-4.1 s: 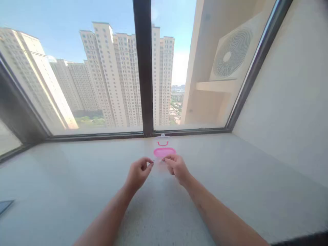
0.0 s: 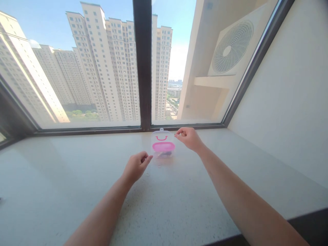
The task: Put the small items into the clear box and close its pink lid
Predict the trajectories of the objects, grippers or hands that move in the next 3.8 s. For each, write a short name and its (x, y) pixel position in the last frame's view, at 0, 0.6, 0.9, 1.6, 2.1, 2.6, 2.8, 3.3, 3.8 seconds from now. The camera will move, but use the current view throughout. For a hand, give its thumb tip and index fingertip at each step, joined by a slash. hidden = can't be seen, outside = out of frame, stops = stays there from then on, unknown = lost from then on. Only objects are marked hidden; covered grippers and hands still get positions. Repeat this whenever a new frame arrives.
small dark ring-shaped item: (177, 133) (171, 143) stops
left hand: (151, 156)/(147, 164) (151, 158)/(147, 164) (148, 155)/(145, 163) (144, 164)/(146, 165) (142, 156)/(143, 156) (153, 159)/(154, 159) (154, 160)/(155, 161) (155, 161)/(155, 164) (154, 166)/(154, 169)
right hand: (176, 136)/(178, 138) (171, 145)/(171, 146) (171, 143)/(172, 145) (162, 169)/(162, 171) (159, 167)/(158, 166) (158, 155)/(158, 158) (155, 158)/(156, 161) (155, 164)/(155, 167) (155, 167)/(156, 169)

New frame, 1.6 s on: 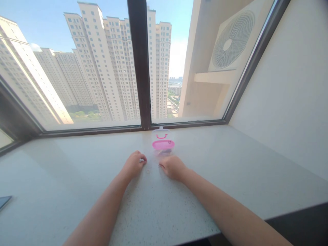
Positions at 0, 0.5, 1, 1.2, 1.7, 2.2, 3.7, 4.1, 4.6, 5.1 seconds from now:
left hand: (145, 162)/(147, 163) (142, 154)/(143, 155) (154, 157)/(154, 157) (154, 158)/(155, 159) (155, 159)/(156, 162) (154, 164)/(155, 167) (151, 156)/(152, 159) stops
right hand: (162, 166)/(163, 168) (159, 165)/(158, 164) (158, 153)/(158, 156) (155, 156)/(157, 158) (156, 162)/(156, 165) (156, 165)/(156, 167) (160, 158)/(159, 160) stops

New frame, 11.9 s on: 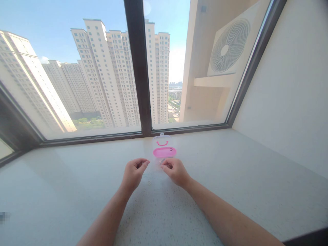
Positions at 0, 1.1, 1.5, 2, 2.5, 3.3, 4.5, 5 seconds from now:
right hand: (163, 167)/(164, 171) (162, 168)/(164, 173) (163, 166)/(164, 172) (162, 166)/(163, 171) (163, 167)/(165, 171) (164, 167)/(165, 170) (163, 173)/(163, 175) (163, 174)/(163, 176)

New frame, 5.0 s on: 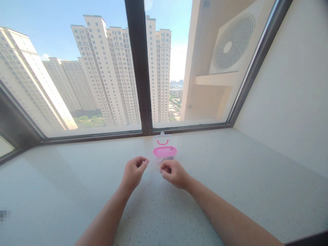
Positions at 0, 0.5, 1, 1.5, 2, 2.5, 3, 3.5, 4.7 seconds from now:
right hand: (163, 173)/(163, 175) (165, 170)/(166, 172) (165, 166)/(166, 170) (166, 164)/(168, 169) (166, 164)/(167, 169) (165, 167)/(167, 170) (165, 167)/(166, 171) (164, 169)/(165, 172) (167, 166)/(169, 171)

